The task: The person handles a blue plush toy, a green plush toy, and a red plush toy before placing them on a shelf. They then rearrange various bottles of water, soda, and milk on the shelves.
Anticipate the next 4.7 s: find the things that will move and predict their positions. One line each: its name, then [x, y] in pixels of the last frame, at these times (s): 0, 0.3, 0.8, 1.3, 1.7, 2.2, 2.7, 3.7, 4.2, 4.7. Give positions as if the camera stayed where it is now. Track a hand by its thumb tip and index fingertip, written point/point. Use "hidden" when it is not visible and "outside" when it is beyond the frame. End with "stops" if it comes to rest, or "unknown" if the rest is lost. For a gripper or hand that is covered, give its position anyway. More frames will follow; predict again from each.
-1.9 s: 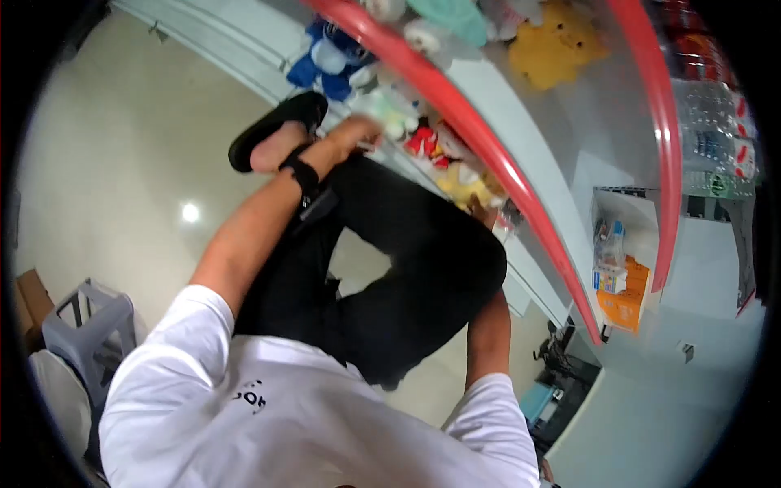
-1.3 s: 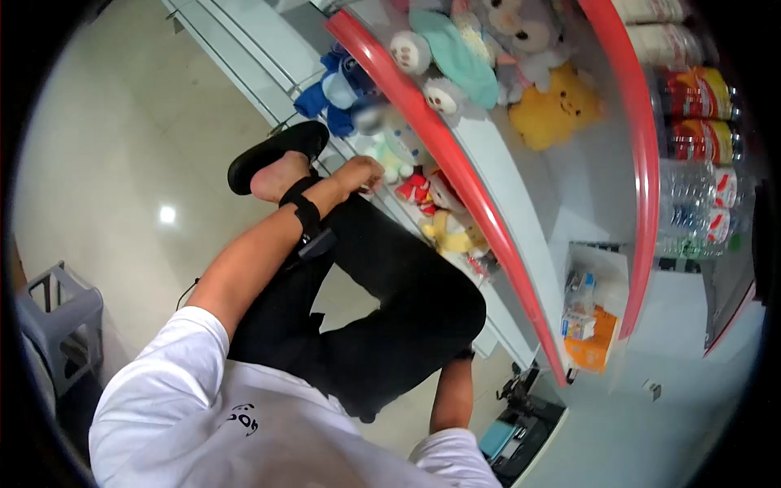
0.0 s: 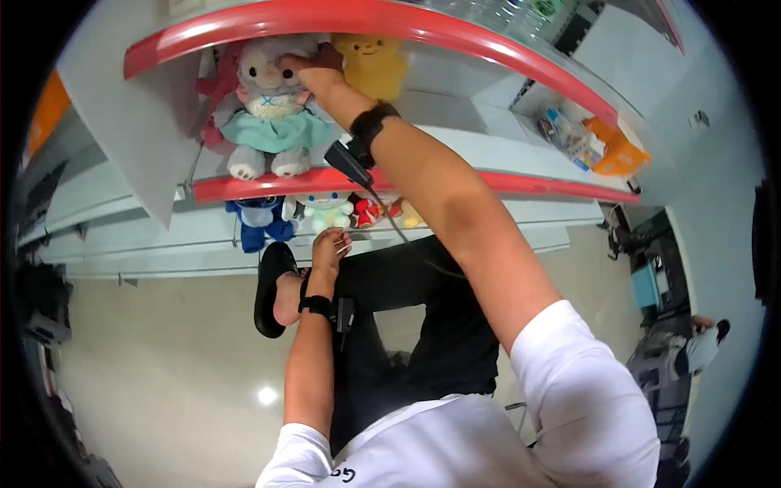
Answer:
gray bunny plush with teal skirt: [273, 106] [350, 105] [532, 133] [554, 151] [631, 183] [621, 61] [594, 42] [574, 27] [585, 14] [585, 14]
left hand: [338, 227]/[342, 225] [338, 230]/[342, 226] [343, 229]/[346, 226] [344, 229]/[347, 226] [343, 229]/[345, 226] [349, 227]/[350, 225] [350, 228]/[352, 225] [354, 220]/[358, 222] [354, 224]/[358, 224] [343, 225]/[346, 224]
right hand: [277, 63]/[302, 56] [397, 60]/[391, 57] [560, 108]/[559, 98] [591, 136]/[586, 133] [669, 185]/[662, 174] [667, 70]/[666, 63] [623, 27]/[622, 18] [586, 23]/[579, 3] [484, 123]/[482, 100] [323, 86]/[352, 67]

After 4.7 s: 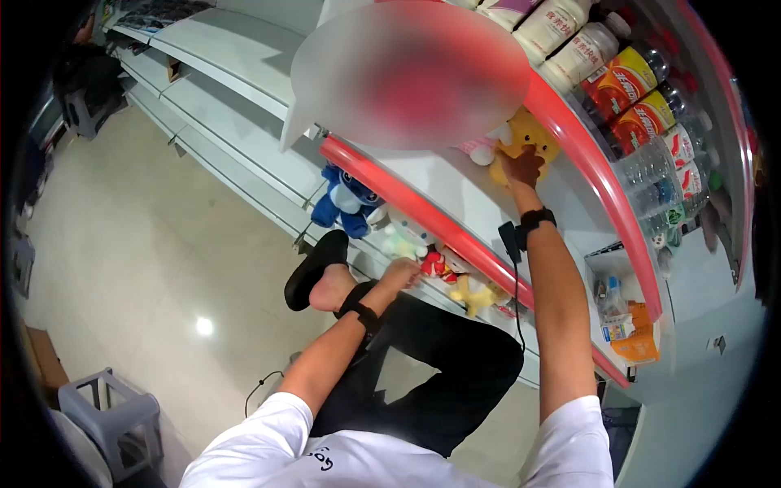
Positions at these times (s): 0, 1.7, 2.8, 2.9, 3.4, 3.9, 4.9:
yellow star plush: [528, 140] [583, 220] [504, 371] [515, 393] [668, 355] [703, 224] [663, 223]
white bear plush in pink outfit: [484, 144] [538, 220] [393, 450] [420, 470] [441, 456] [448, 397] [495, 371]
left hand: [418, 265]/[421, 266] [417, 268]/[421, 267] [443, 430]/[450, 408] [462, 442]/[466, 420] [447, 440]/[451, 423] [477, 395]/[481, 389] [532, 369]/[536, 383]
right hand: [488, 149]/[514, 151] [583, 222]/[577, 210] [497, 421]/[550, 347] [520, 430]/[563, 345] [666, 388]/[697, 348] [698, 222]/[725, 225] [687, 293]/[690, 282]

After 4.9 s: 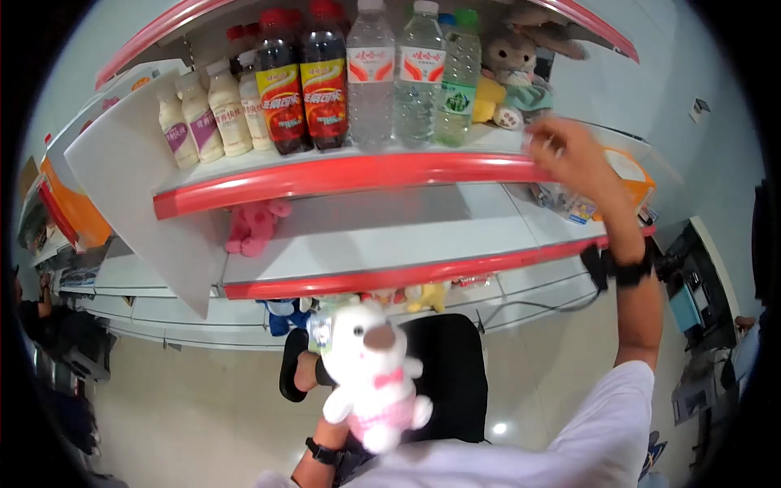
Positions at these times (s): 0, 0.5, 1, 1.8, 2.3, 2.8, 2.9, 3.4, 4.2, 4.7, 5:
white bear plush in pink outfit: [372, 376] [496, 256] [525, 68] [499, 63] [496, 65] [496, 65] [496, 65] [496, 65] [496, 65] hidden hidden
pink bear plush: [255, 226] [255, 226] [255, 226] [256, 225] [260, 228] [393, 323] [427, 326] [604, 127] [560, 95] [545, 95] [543, 96]
left hand: [377, 365]/[417, 365] [482, 326]/[477, 284] [268, 286]/[237, 258] [264, 254]/[234, 224] [250, 248]/[240, 233] [365, 378]/[353, 367] [393, 391]/[386, 383] [437, 389]/[448, 355] [371, 340]/[369, 337] stops
right hand: [533, 147]/[532, 131] [515, 301]/[530, 204] [521, 67]/[529, 46] [485, 36]/[486, 24] [571, 217]/[577, 182] [451, 343]/[430, 324] [462, 361]/[455, 319] [620, 152]/[621, 134] [570, 111]/[566, 106] [564, 112]/[562, 114] [580, 125]/[578, 120]

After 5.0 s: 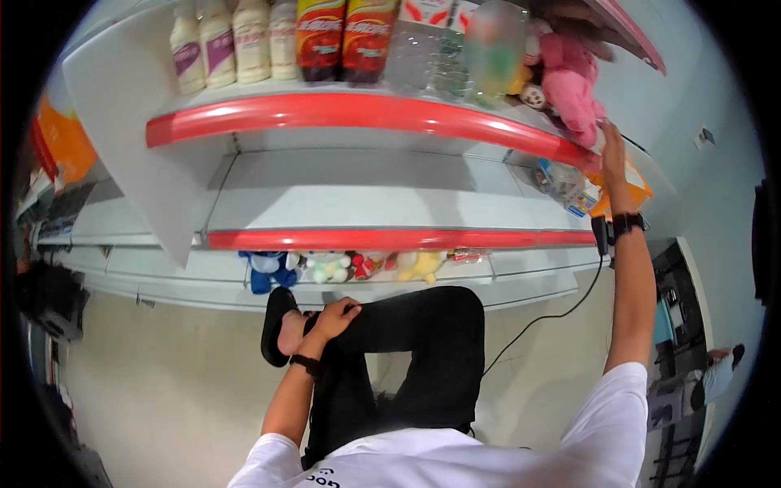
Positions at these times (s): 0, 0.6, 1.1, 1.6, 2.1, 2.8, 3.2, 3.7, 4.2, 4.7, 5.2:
water bottle with red-white label: [458, 43] [458, 43] [458, 43] [458, 43] [471, 32] [560, 82] [353, 260] [241, 196] [224, 134] [219, 131] hidden
water bottle with green label and cap: [501, 57] [501, 57] [501, 57] [501, 57] [509, 34] [442, 110] [393, 172] [307, 160] [278, 133] [267, 123] hidden
left hand: [358, 307]/[354, 304] [370, 325]/[365, 308] [299, 304]/[262, 248] [361, 47]/[334, 16] [374, 73]/[338, 32] [491, 174]/[464, 73] [382, 284]/[348, 238] [262, 184]/[260, 165] [243, 131]/[235, 115] [234, 127]/[232, 116] [238, 146]/[229, 131]
right hand: [603, 118]/[599, 114] [494, 198]/[491, 181] [459, 287]/[462, 267] [502, 47]/[530, 40] [440, 44]/[483, 36] [525, 102]/[569, 82] [363, 281]/[376, 232] [300, 185]/[296, 175] [264, 148]/[273, 124] [258, 142]/[264, 118] [261, 135]/[268, 122]

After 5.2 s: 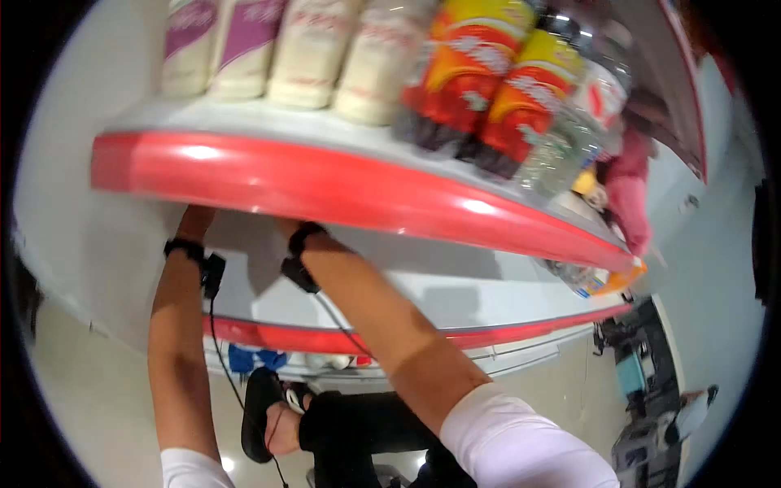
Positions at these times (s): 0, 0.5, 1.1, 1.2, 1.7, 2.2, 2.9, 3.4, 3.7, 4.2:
water bottle with red-white label: [580, 122] [580, 122] [586, 112] [589, 113] [654, 237] [301, 363] [212, 182] [216, 174] [215, 174] [212, 185]
left hand: [228, 191]/[218, 165] [253, 199]/[234, 169] [448, 451]/[440, 417] [438, 460]/[429, 431] [407, 473]/[400, 449] [409, 454]/[410, 452] [394, 446]/[397, 443] [397, 446]/[398, 443] [397, 449]/[398, 447] [399, 449]/[403, 444]
right hand: [261, 181]/[272, 164] [483, 392]/[485, 381] [570, 138]/[583, 116] [568, 140]/[585, 117] [592, 251]/[617, 237] [298, 376]/[293, 345] [211, 214]/[227, 186] [214, 200]/[232, 173] [211, 203]/[233, 170] [311, 445]/[317, 423]

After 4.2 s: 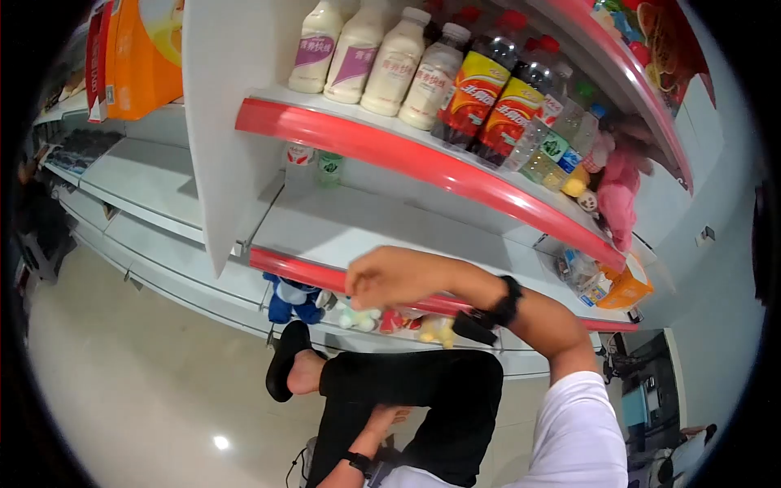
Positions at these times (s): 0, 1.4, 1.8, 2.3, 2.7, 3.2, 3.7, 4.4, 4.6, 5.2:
water bottle with red-white label: [542, 118] [570, 159] [507, 314] [303, 210] [285, 176] [290, 166] [290, 168] stops
left hand: [404, 403]/[409, 401] [405, 405]/[408, 401] [405, 403]/[407, 395] [401, 400]/[397, 388] [400, 397]/[397, 386] [401, 397]/[402, 391] [401, 402]/[401, 393] [401, 401]/[403, 396] [404, 406]/[408, 400] [410, 403]/[412, 401]
right hand: [356, 304]/[361, 297] [607, 155]/[615, 136] [595, 350]/[628, 286] [301, 195]/[312, 173] [274, 138]/[284, 115] [282, 131]/[291, 107] [281, 128]/[289, 107] [446, 262]/[436, 230] [602, 117]/[604, 111] [576, 84]/[581, 84]

